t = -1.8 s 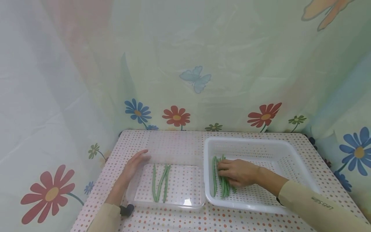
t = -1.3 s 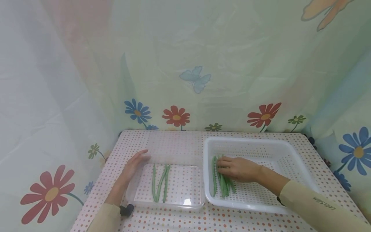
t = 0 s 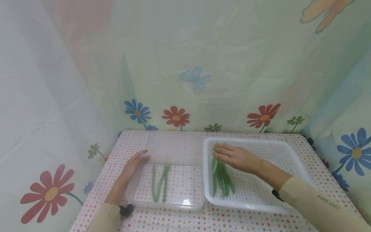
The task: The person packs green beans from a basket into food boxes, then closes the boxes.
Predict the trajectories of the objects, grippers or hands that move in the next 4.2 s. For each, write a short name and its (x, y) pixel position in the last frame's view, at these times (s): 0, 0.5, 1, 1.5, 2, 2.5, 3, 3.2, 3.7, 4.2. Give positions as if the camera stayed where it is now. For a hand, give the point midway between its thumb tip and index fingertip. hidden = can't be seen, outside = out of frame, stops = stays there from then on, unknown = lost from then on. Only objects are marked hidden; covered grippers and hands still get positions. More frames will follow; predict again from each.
green bean: (216, 165) (208, 165) (199, 167) (191, 165) (183, 166) (173, 162) (169, 162) (167, 161) (165, 166) (163, 176)
right hand: (226, 158) (217, 159) (208, 160) (202, 162) (194, 166) (183, 167) (176, 165) (174, 165) (172, 168) (173, 169)

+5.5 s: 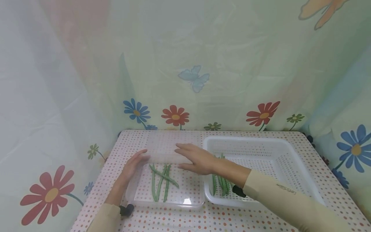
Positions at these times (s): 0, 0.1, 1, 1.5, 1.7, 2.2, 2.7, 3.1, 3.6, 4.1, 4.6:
right hand: (185, 159) (187, 158) (203, 152) (213, 150) (216, 150) (219, 151) (224, 160) (226, 164) (228, 174) (235, 176) (232, 174)

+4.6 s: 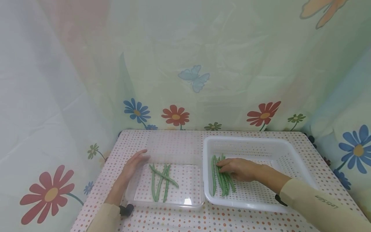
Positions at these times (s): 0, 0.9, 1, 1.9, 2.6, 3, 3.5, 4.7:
green bean: (228, 176) (221, 169) (220, 168) (217, 159) (209, 158) (201, 159) (186, 166) (176, 176)
right hand: (232, 174) (229, 169) (228, 168) (225, 160) (219, 158) (211, 157) (194, 164) (184, 174)

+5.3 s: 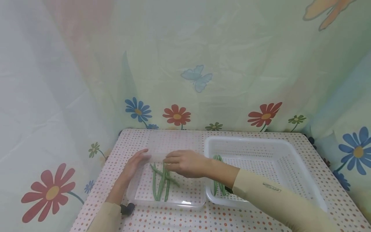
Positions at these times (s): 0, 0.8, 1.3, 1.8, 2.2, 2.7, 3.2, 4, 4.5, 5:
right hand: (177, 169) (187, 168) (196, 165) (209, 164) (218, 162) (223, 162) (224, 163) (225, 165) (227, 170) (231, 177)

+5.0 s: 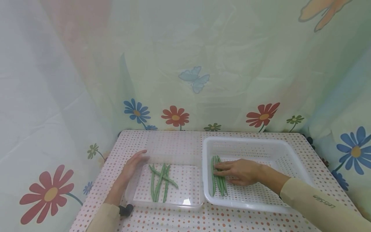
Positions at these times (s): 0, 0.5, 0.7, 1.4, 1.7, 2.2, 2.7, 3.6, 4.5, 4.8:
green bean: (223, 177) (222, 178) (222, 178) (220, 176) (220, 175) (222, 176) (221, 176) (223, 168) (216, 156) (209, 158)
right hand: (229, 177) (228, 177) (227, 176) (227, 174) (227, 176) (228, 177) (229, 174) (231, 164) (223, 155) (217, 155)

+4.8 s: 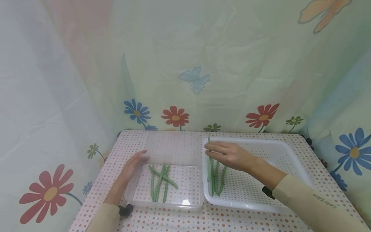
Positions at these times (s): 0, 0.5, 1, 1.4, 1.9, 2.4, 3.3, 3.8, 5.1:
green bean: (209, 159) (199, 163) (188, 167) (182, 173) (178, 178) (176, 181) (177, 183) stops
right hand: (217, 155) (205, 160) (196, 163) (189, 168) (185, 174) (183, 176) (185, 178) (184, 179) (201, 171)

